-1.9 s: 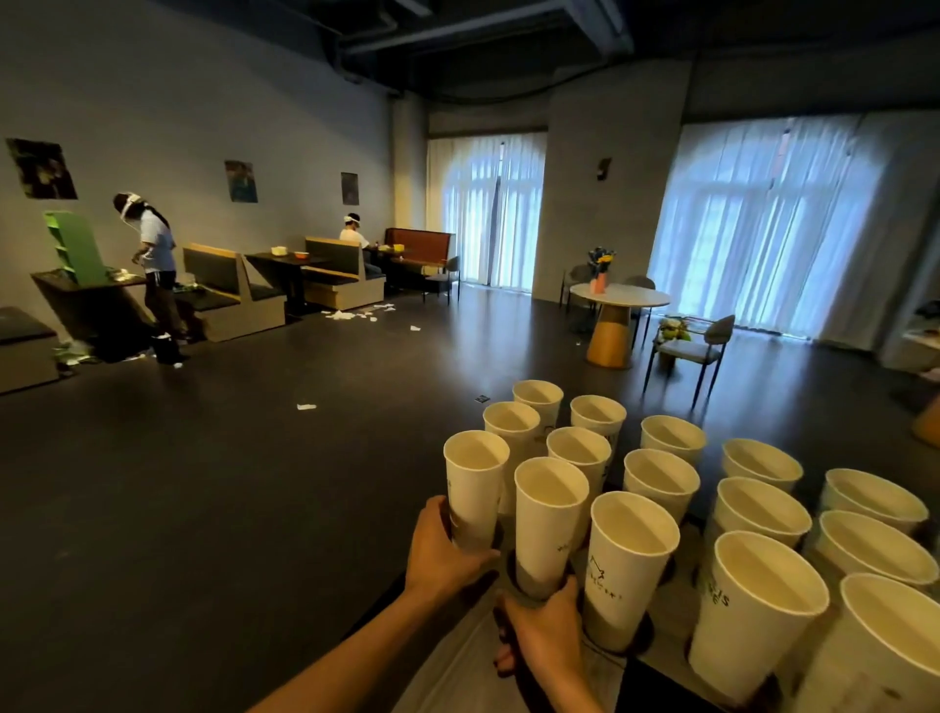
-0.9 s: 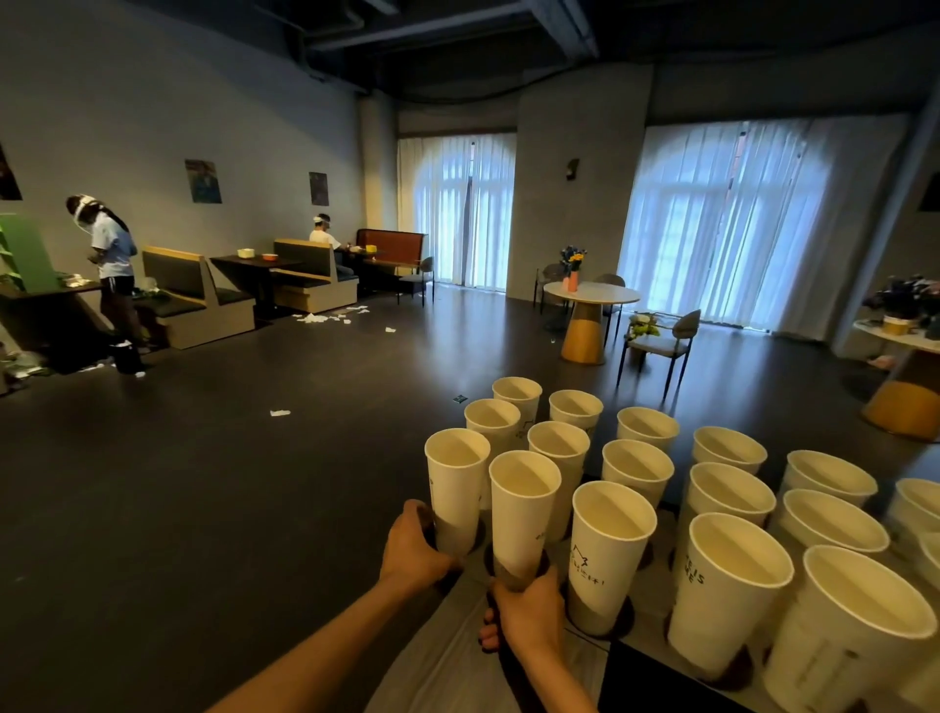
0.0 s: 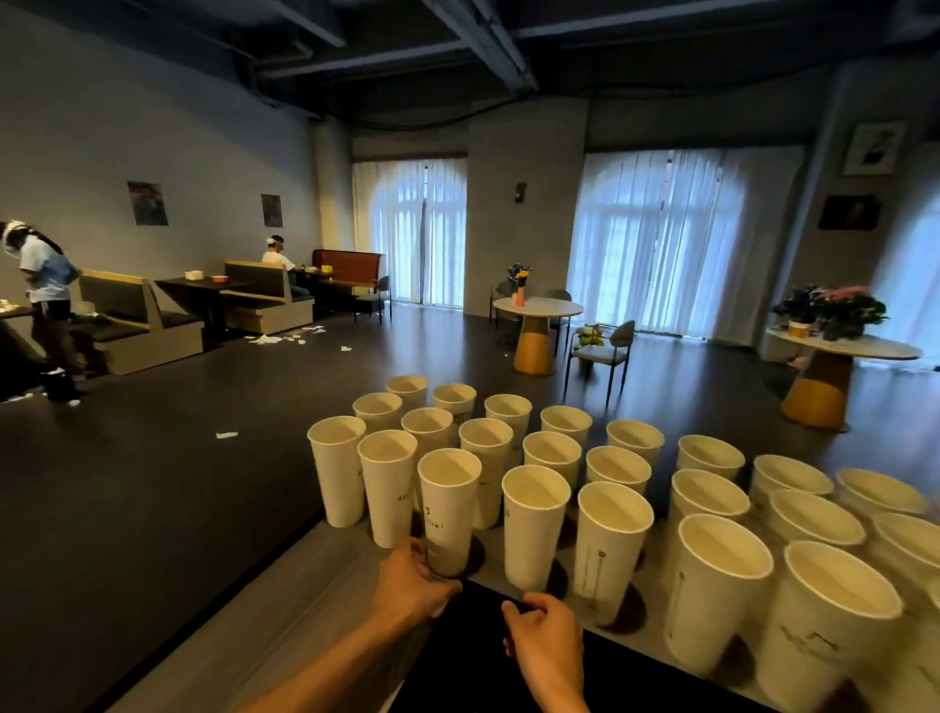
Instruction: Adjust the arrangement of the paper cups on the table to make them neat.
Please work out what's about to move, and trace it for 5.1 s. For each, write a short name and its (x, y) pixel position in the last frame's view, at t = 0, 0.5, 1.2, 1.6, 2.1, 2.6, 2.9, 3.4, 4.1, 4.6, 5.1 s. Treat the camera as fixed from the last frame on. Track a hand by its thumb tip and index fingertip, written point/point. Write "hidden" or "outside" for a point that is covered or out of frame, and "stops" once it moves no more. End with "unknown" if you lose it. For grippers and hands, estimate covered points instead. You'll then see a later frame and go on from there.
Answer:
left hand: (462, 590)/(431, 555) (471, 574)/(443, 532) (471, 574)/(443, 538) (455, 587)/(433, 559) (607, 654)/(568, 610) (649, 631)/(580, 569) (638, 623)/(583, 567) (637, 635)/(580, 582) outside outside/(786, 671) outside/(782, 635)
right hand: (505, 598)/(520, 600) (501, 597)/(545, 579) (497, 588)/(526, 575) (517, 620)/(541, 600) (622, 672)/(630, 681) (683, 673)/(757, 662) (665, 642)/(713, 627) (666, 660)/(704, 640) outside outside outside

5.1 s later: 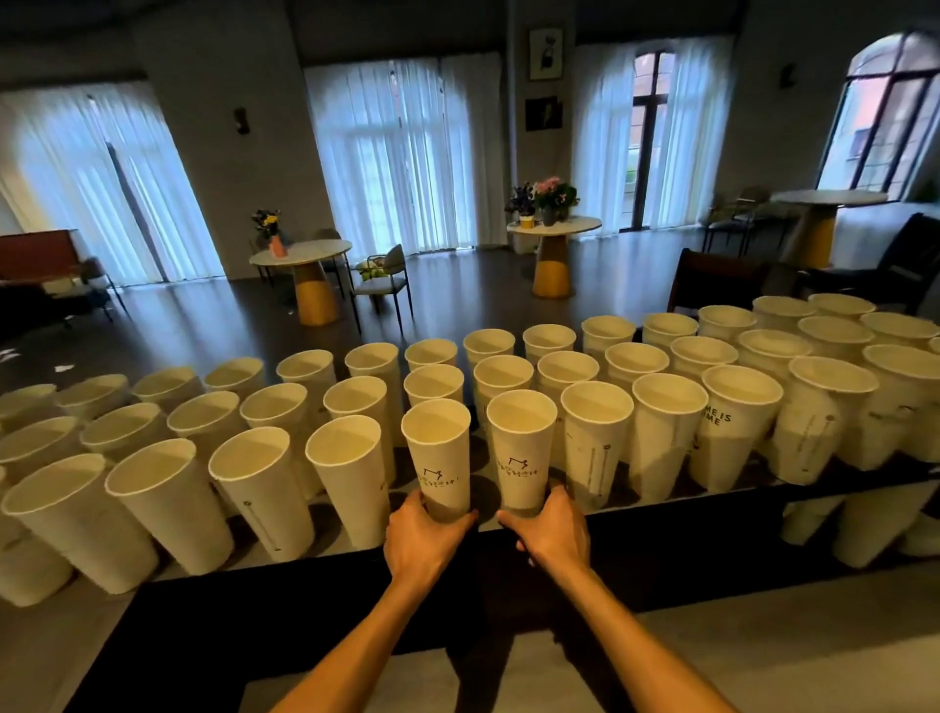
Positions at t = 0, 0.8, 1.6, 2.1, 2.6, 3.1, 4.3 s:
white paper cup with black lettering: (730, 426) (730, 426) (730, 426) (720, 428) (718, 427) (711, 424) (711, 424)
left hand: (484, 512)/(433, 482) (471, 529)/(423, 513) (696, 521)/(632, 487) (686, 493)/(630, 470) (689, 494)/(634, 469) (696, 505)/(669, 498) (524, 364)/(525, 355)
right hand: (501, 513)/(540, 487) (518, 532)/(553, 494) (733, 510)/(763, 487) (708, 484)/(737, 469) (708, 485)/(728, 473) (742, 499)/(753, 474) (769, 357)/(777, 356)

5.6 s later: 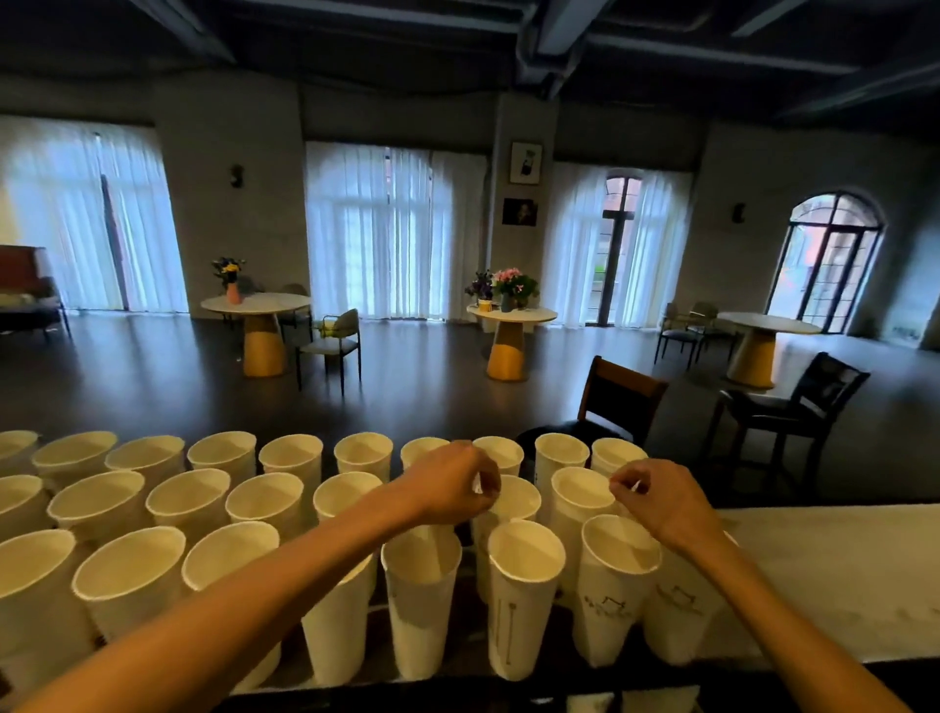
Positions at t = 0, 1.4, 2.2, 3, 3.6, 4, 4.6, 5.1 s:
left hand: (498, 491)/(502, 483) (571, 462)/(567, 457) (565, 458)/(567, 450) (563, 457)/(563, 450) (556, 455)/(565, 438) (568, 464)/(585, 451) (579, 504)/(602, 478) (614, 507)/(618, 480)
right hand: (609, 482)/(606, 479) (628, 440)/(625, 442) (635, 438)/(627, 439) (621, 437)/(616, 436) (614, 437)/(619, 439) (647, 450)/(660, 460) (661, 483)/(643, 493) (654, 482)/(662, 490)

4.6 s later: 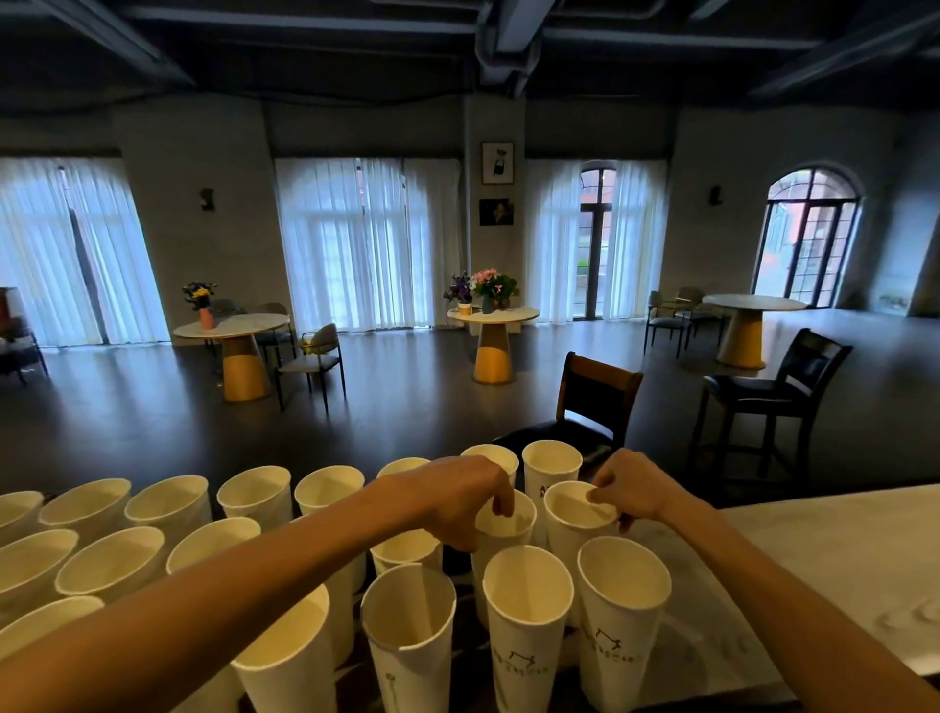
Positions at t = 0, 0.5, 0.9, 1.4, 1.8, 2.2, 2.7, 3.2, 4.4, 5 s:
white paper cup: (329, 490) (329, 490) (329, 490) (329, 490) (329, 490) (340, 495) (342, 494) (346, 492) (354, 482) (354, 482)
white paper cup: (404, 469) (404, 469) (404, 469) (404, 469) (404, 469) (408, 487) (407, 486) (404, 486) (385, 483) (385, 483)
left hand: (485, 539)/(515, 504) (517, 542)/(526, 506) (492, 544)/(492, 522) (288, 530)/(299, 516) (317, 462)/(330, 451) (347, 465)/(350, 461) (345, 461)/(351, 453) (349, 461)/(355, 455) (310, 508)/(320, 494) (322, 513)/(333, 496)
right hand: (584, 504)/(570, 515) (585, 499)/(598, 507) (633, 491)/(648, 513) (412, 500)/(416, 501) (414, 452)/(416, 449) (397, 463)/(405, 459) (400, 455)/(404, 452) (402, 458)/(406, 456) (409, 507)/(421, 501) (408, 509)/(416, 512)

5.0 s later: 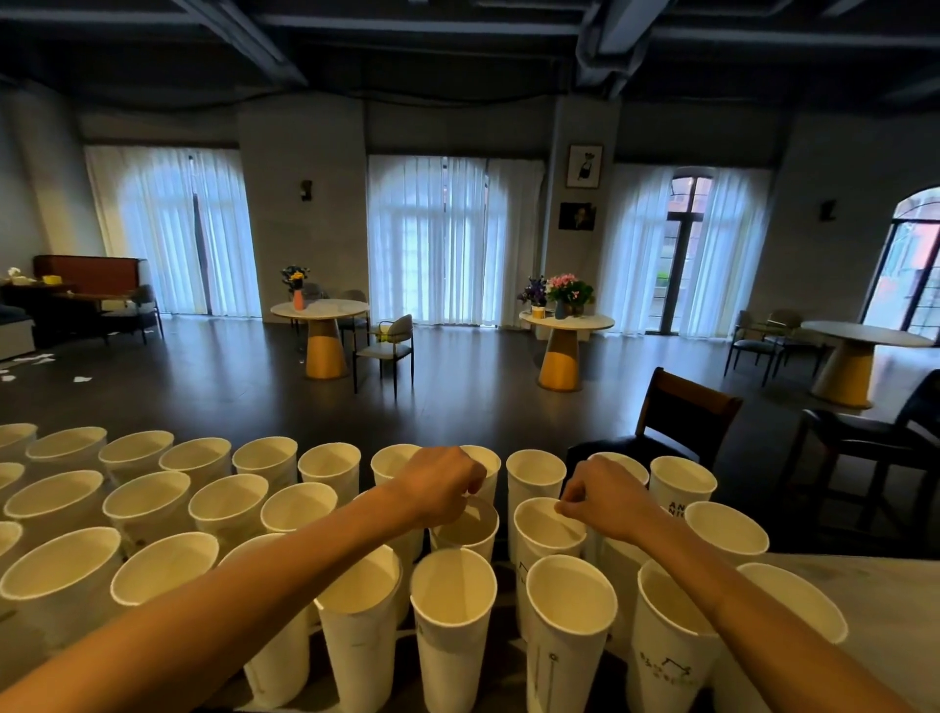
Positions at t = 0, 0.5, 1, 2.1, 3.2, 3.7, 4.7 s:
white paper cup with cat logo: hidden (72, 605) (72, 605) (72, 605) (48, 620) (50, 617) (61, 591)
left hand: (471, 494)/(479, 480) (475, 486)/(480, 474) (298, 479)/(302, 473) (232, 616)/(255, 580) outside outside outside
right hand: (551, 502)/(557, 507) (559, 506)/(574, 512) (444, 477)/(453, 474) (293, 587)/(307, 572) outside outside outside

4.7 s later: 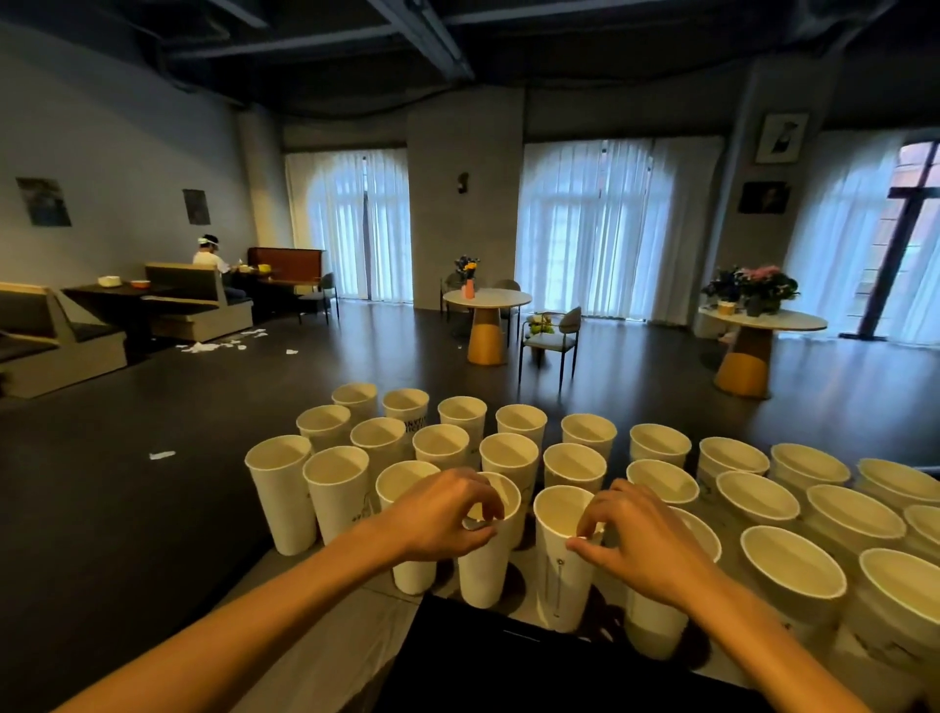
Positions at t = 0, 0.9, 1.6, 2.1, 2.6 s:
white paper cup: (339, 492) (344, 507) (348, 513) stops
white paper cup: (486, 541) (461, 541) (462, 540) (444, 547) (444, 547)
white paper cup: (564, 559) (492, 543) stops
left hand: (500, 525)/(506, 510) (337, 486)/(339, 466) (327, 492)/(341, 483) (332, 494)/(344, 483) (339, 488)/(351, 479)
right hand: (560, 544)/(575, 537) (440, 525)/(454, 496) (472, 521)/(476, 509) (412, 515)/(417, 472) (418, 509)/(410, 492)

